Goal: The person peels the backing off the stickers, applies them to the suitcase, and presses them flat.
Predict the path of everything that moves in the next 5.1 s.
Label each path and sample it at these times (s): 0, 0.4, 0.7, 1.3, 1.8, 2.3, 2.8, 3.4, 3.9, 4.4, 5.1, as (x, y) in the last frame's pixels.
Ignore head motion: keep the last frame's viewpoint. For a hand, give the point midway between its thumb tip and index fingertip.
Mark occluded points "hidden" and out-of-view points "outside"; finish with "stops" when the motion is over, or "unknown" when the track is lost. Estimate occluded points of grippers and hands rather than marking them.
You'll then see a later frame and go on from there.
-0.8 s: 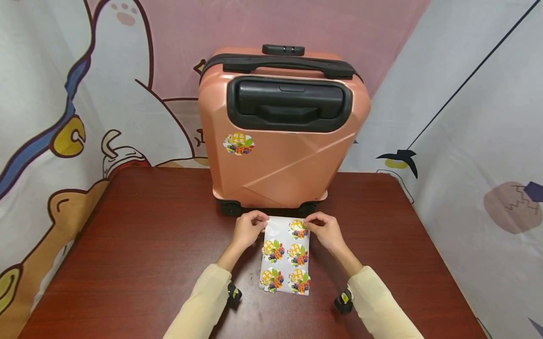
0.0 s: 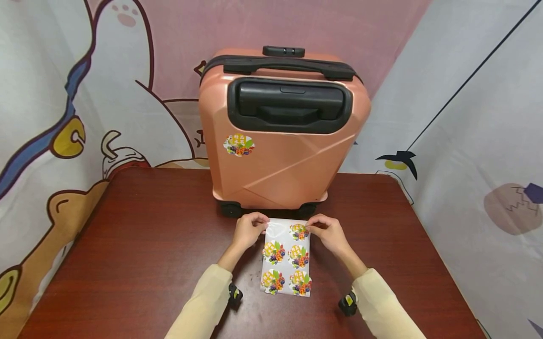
colorful fruit sticker: (300, 232) (300, 231) (301, 227) (302, 227) (301, 228) (294, 227) (286, 227) (282, 226) (282, 217) (278, 200) (276, 180)
left hand: (274, 223) (274, 223) (272, 224) (270, 225) (269, 225) (278, 221) (280, 224) (279, 222) (278, 214) (274, 198) (272, 178)
right hand: (313, 227) (315, 228) (316, 228) (317, 227) (317, 227) (309, 226) (301, 226) (298, 224) (298, 217) (294, 201) (291, 179)

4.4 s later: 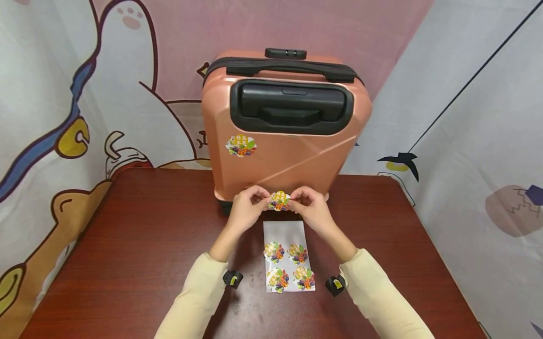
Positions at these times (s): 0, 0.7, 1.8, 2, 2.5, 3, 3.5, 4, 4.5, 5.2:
colorful fruit sticker: (279, 201) (278, 180) (275, 157) (275, 155) (275, 151) stops
left hand: (275, 198) (274, 178) (271, 155) (272, 152) (273, 149) unknown
right hand: (295, 202) (293, 180) (288, 157) (289, 155) (288, 151) (288, 148) stops

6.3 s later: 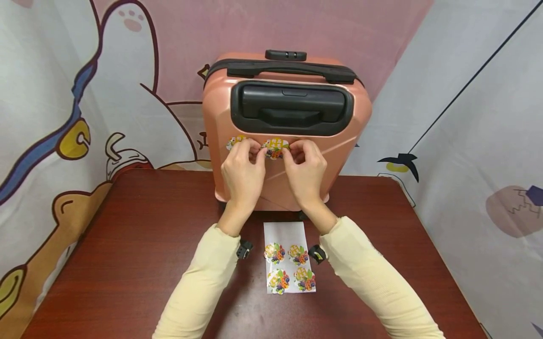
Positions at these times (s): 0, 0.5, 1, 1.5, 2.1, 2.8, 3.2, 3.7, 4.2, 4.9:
right hand: (295, 147) (297, 148) (302, 149) (304, 151) (294, 156) (283, 140) (283, 154) stops

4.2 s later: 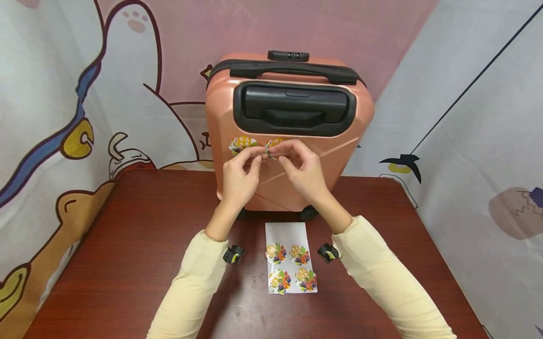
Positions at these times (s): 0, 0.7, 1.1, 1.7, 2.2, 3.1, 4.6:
right hand: (283, 153) (285, 151) (286, 151) (287, 153) (289, 155) (294, 153) (300, 155)

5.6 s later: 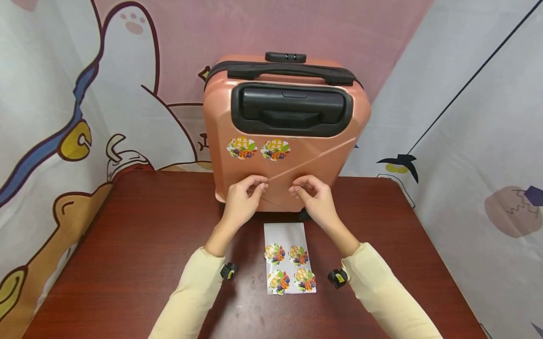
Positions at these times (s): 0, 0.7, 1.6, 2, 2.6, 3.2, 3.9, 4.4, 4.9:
left hand: (271, 183) (268, 216) (267, 236) (269, 238) (271, 239) (273, 240) (273, 239) (277, 238) (278, 237)
right hand: (299, 186) (308, 220) (317, 240) (317, 241) (315, 240) (315, 241) (315, 239) (310, 232) (297, 237)

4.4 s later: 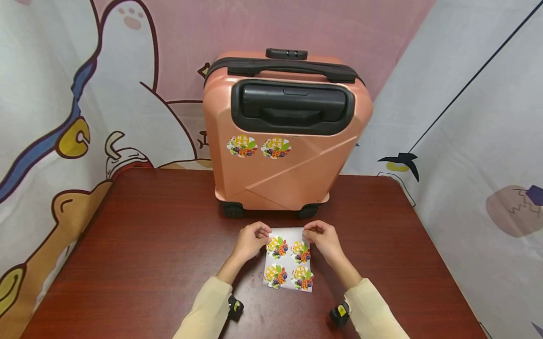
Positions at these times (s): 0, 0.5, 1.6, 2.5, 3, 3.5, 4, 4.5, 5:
colorful fruit sticker: (277, 247) (277, 247) (279, 246) (279, 246) (281, 247) (281, 246) (282, 242) (282, 241) (282, 231)
right hand: (310, 231) (297, 235) (292, 241) (293, 243) (295, 243) (297, 244) (298, 243) (299, 242) (299, 233)

